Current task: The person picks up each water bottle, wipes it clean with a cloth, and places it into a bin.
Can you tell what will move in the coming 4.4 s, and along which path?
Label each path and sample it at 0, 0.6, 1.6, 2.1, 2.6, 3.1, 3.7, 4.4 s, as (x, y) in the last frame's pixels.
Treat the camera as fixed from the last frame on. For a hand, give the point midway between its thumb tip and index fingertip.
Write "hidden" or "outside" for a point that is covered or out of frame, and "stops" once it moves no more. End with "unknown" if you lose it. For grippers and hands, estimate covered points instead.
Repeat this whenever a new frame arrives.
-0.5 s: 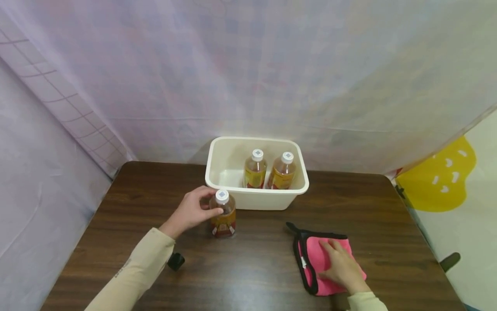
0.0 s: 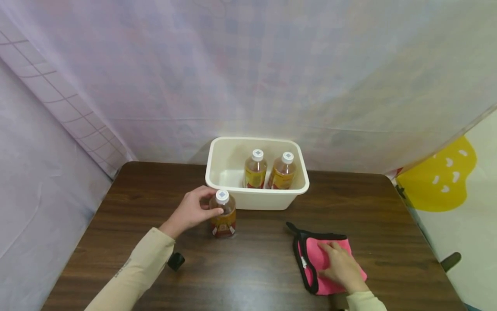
pink cloth with black trim: (323, 263) (323, 262) (317, 255) (284, 237) (251, 226) (238, 217) (233, 216) (235, 223)
right hand: (323, 255) (323, 255) (324, 248) (294, 234) (260, 222) (250, 211) (243, 210) (246, 218)

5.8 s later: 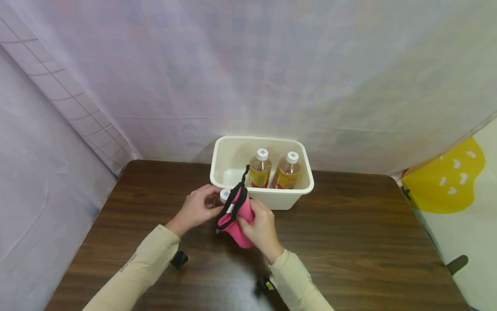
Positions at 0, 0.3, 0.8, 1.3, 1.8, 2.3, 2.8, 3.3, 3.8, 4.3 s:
pink cloth with black trim: (237, 216) (238, 219) (239, 233) (238, 228) (238, 217) (238, 222) (239, 233) (242, 233) (247, 229) (242, 219)
right hand: (248, 211) (250, 213) (249, 224) (250, 221) (249, 211) (250, 217) (249, 225) (251, 225) (257, 223) (253, 214)

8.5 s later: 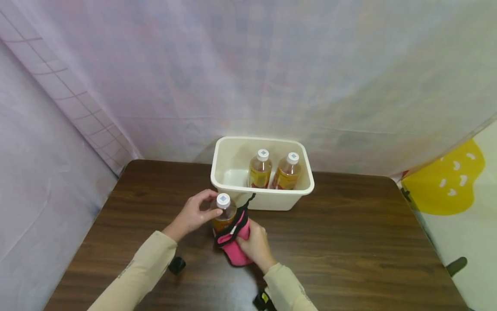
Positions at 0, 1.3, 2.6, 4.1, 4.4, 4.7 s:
pink cloth with black trim: (235, 238) (234, 234) (237, 230) (231, 226) (233, 233) (234, 237)

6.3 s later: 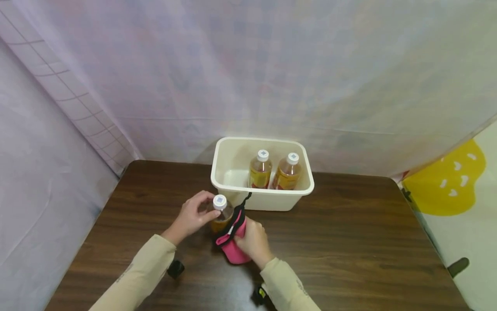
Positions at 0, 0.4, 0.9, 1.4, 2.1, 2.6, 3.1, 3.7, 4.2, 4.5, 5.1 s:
pink cloth with black trim: (233, 237) (233, 238) (230, 224) (230, 225) (233, 240) (234, 237) (233, 219) (227, 217) (230, 227) (230, 237) (231, 230)
right hand: (245, 230) (245, 232) (241, 218) (242, 221) (244, 231) (245, 227) (244, 214) (240, 213) (243, 224) (244, 231) (243, 226)

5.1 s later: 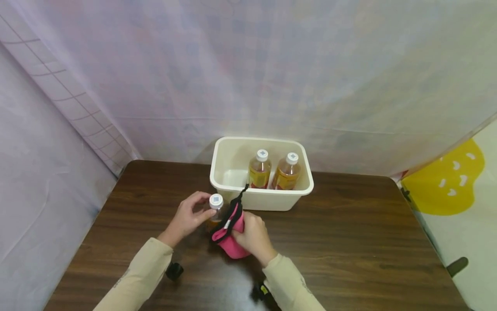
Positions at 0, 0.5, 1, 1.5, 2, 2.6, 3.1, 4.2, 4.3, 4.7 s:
pink cloth with black trim: (230, 230) (224, 215) (229, 225) (231, 236) (230, 225) (226, 217) (231, 228) (230, 226) (229, 224) (227, 219)
right hand: (243, 226) (235, 208) (242, 222) (243, 231) (241, 220) (238, 213) (242, 223) (240, 219) (239, 218) (239, 214)

